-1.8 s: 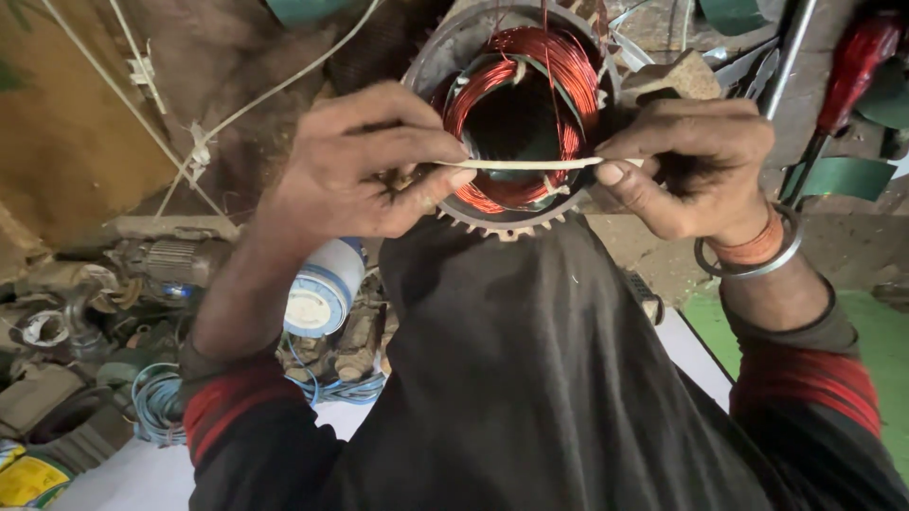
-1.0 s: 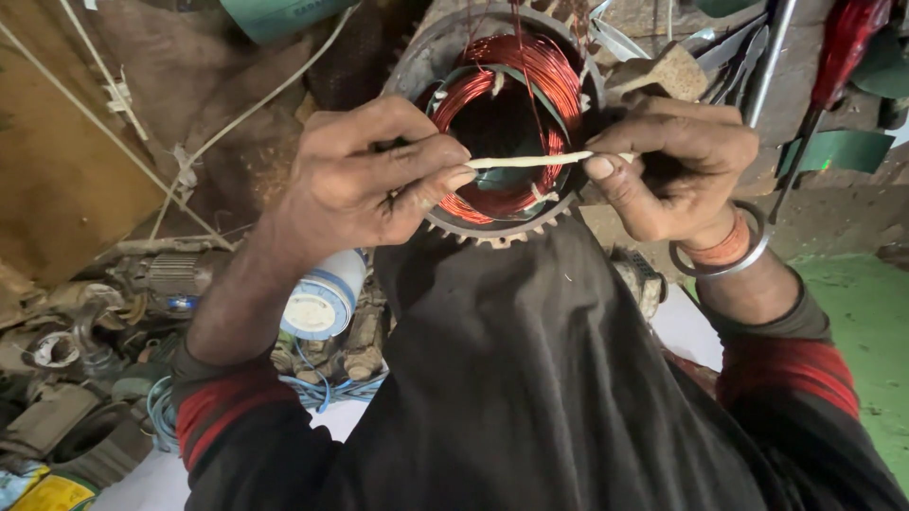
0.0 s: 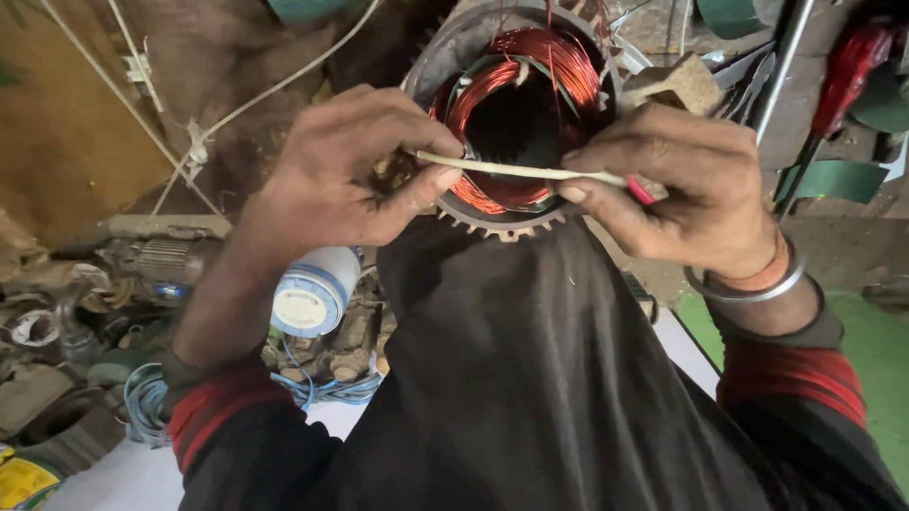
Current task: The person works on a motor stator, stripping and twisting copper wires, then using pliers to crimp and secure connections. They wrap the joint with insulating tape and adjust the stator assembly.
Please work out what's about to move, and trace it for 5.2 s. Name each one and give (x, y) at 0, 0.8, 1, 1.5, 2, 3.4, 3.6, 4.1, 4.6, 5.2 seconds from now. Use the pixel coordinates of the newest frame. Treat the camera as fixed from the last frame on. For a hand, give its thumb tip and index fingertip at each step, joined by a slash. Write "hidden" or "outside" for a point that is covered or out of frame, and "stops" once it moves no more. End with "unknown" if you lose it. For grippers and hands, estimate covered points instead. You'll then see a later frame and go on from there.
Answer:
white insulating sleeve: (514, 170) (525, 182) (530, 190) (541, 187) (513, 181) (578, 174) (580, 168) (571, 171) (576, 176) (577, 177)
left hand: (455, 174)/(448, 148) (459, 186)/(453, 167) (470, 202)/(465, 175) (491, 209)/(488, 169) (473, 200)/(471, 162) (558, 213)/(561, 167) (518, 191)/(557, 159) (549, 183)/(544, 162) (534, 205)/(557, 167) (555, 186)/(562, 156)
right hand: (571, 182)/(581, 160) (611, 194)/(622, 180) (608, 200)/(614, 186) (590, 204)/(609, 161) (550, 198)/(554, 175) (595, 178)/(607, 160) (602, 170)/(610, 155) (592, 171)/(594, 158) (589, 182)/(598, 165) (587, 174)/(592, 164)

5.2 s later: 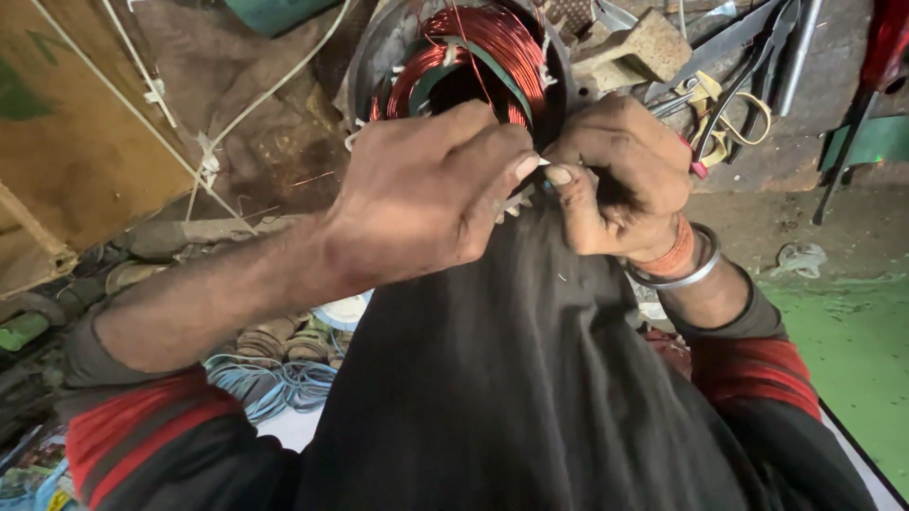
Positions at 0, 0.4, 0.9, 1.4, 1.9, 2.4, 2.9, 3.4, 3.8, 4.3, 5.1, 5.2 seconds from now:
white insulating sleeve: (543, 162) (526, 165) (535, 161) (546, 161) (490, 157) (497, 148) (510, 154) (451, 147) (464, 142) (474, 177) (467, 168) (474, 170)
left hand: (517, 173)/(521, 141) (531, 191)/(519, 154) (482, 185)/(515, 143) (522, 190)/(517, 164) (454, 178)/(455, 151) (428, 177)/(447, 140) (487, 164)/(465, 157) (396, 180)/(389, 131) (389, 164)/(368, 133) (403, 177)/(396, 152) (436, 192)/(422, 150) (436, 195)/(423, 156)
right hand: (556, 158)/(562, 147) (565, 159)/(569, 148) (560, 154)/(570, 144) (561, 160)/(567, 140) (537, 153)/(542, 138) (533, 148)/(537, 134) (530, 152)/(532, 138) (557, 133)/(569, 124) (584, 136)/(596, 131) (561, 182)/(574, 163) (513, 176)/(520, 154) (529, 177)/(531, 152)

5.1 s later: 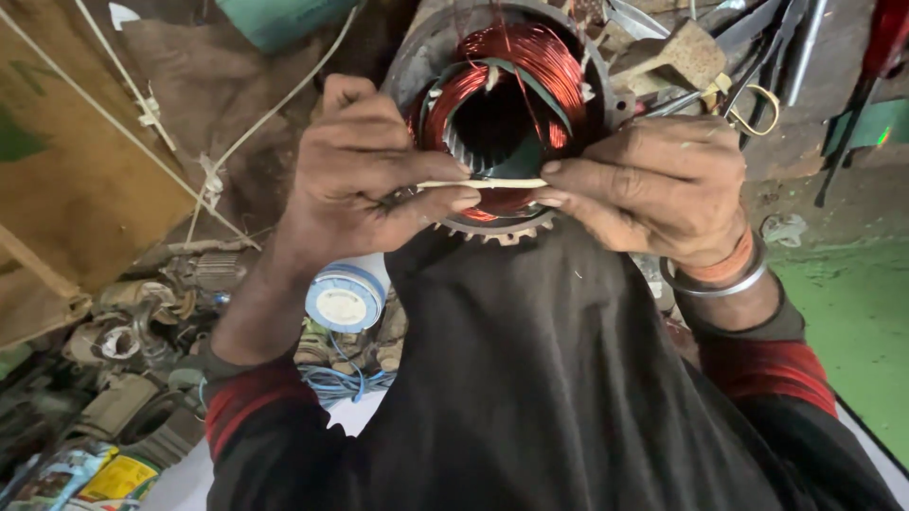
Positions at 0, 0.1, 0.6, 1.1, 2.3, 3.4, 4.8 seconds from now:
white insulating sleeve: (503, 183) (508, 184) (566, 179) (567, 175) (570, 175) (578, 171) hidden
left hand: (470, 208)/(457, 167) (470, 211)/(458, 174) (517, 213)/(539, 175) (550, 178)/(537, 158) (547, 186)/(538, 167) (536, 193)/(557, 153) (574, 166)/(537, 179)
right hand: (550, 189)/(559, 168) (563, 188)/(565, 163) (597, 176)/(602, 159) (592, 168)/(600, 157) (595, 173)/(593, 158) (596, 168)/(604, 159) (591, 169)/(590, 158)

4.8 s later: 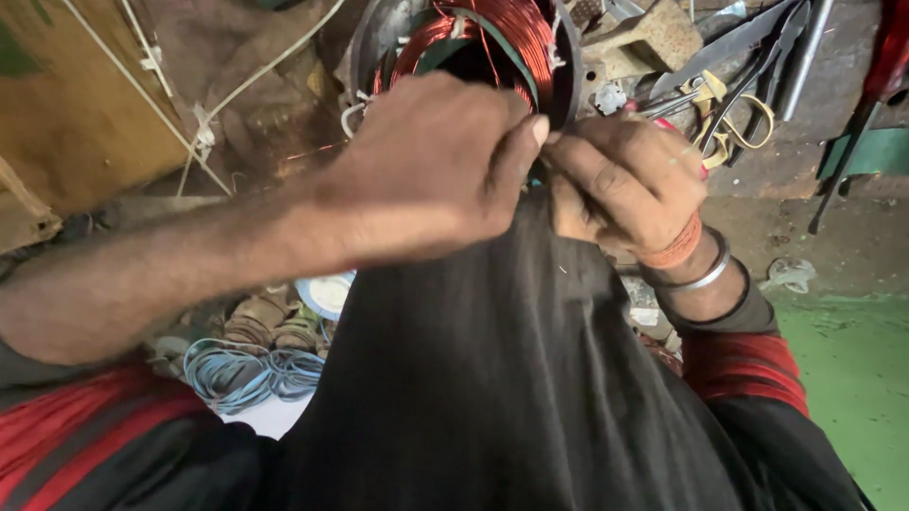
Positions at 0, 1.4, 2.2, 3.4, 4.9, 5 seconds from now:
left hand: (538, 135)/(504, 150) (521, 149)/(507, 123) (528, 128)/(507, 137) (546, 140)/(513, 131) (501, 136)/(528, 109) (489, 145)/(519, 114)
right hand: (563, 149)/(559, 134) (558, 139)/(559, 127) (563, 147)/(558, 132) (561, 132)/(574, 115) (564, 132)/(571, 120) (565, 135)/(571, 123)

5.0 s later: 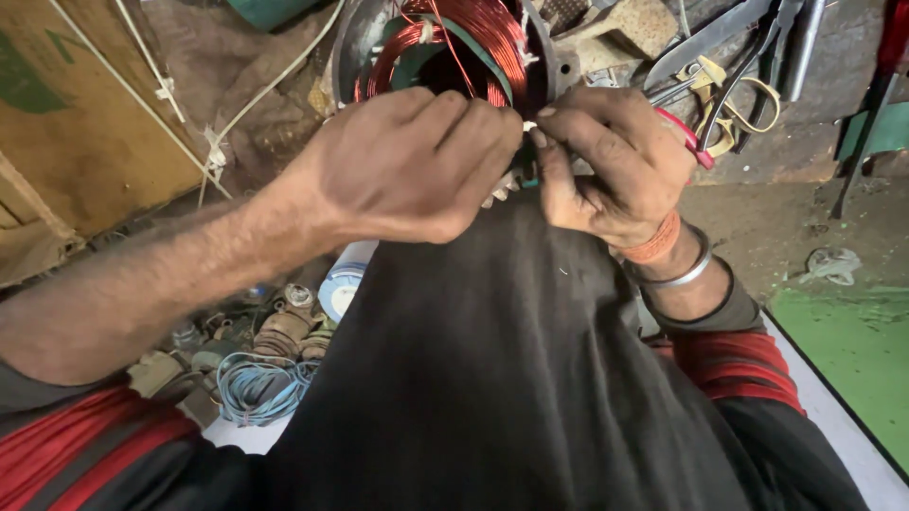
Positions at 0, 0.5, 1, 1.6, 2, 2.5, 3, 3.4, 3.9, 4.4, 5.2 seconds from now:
white insulating sleeve: (528, 125) (530, 125) (531, 125) (508, 145) (493, 157) (473, 183) (461, 200) (454, 209) (474, 204) (521, 162) (494, 195)
left hand: (471, 144)/(497, 110) (517, 118)/(473, 152) (479, 137)/(489, 121) (514, 141)/(485, 145) (460, 182)/(465, 155) (428, 204)/(429, 179) (380, 208)/(397, 195) (371, 211)/(398, 192) (435, 230)/(430, 192) (514, 203)/(506, 183) (467, 225)/(470, 210)
right hand: (551, 129)/(552, 116) (540, 144)/(546, 124) (534, 133)/(555, 116) (541, 142)/(544, 122) (517, 145)/(534, 121) (529, 177)/(522, 157) (529, 185)/(536, 173) (530, 195)/(535, 188) (532, 166)/(537, 144) (560, 173)/(583, 121) (501, 194)/(499, 176)

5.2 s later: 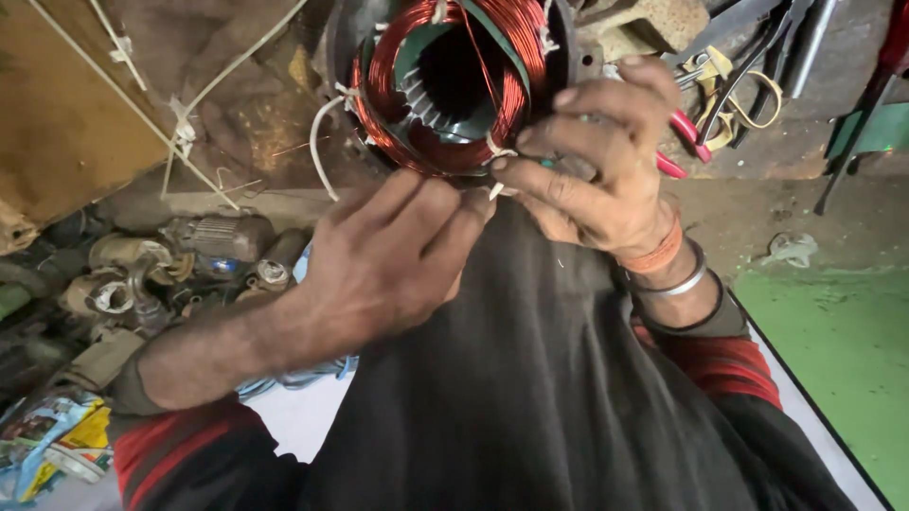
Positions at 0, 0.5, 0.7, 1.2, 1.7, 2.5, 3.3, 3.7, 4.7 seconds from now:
white insulating sleeve: (496, 190) (472, 208) (476, 215) (499, 181) (503, 172) (520, 154) (514, 153) (514, 152) (465, 214)
left hand: (466, 221)/(472, 207) (455, 240)/(436, 190) (443, 216)/(409, 192) (464, 193)/(458, 186) (489, 192)/(473, 179) (502, 187)/(483, 176) (482, 192)/(467, 187) (483, 190)/(471, 180) (417, 237)/(417, 222)
right hand: (501, 188)/(501, 170) (564, 180)/(580, 152) (540, 196)/(546, 193) (603, 140)/(592, 166) (602, 97)/(605, 122) (580, 91)/(589, 79) (574, 78)/(577, 64) (581, 104)/(590, 62) (519, 193)/(522, 183)

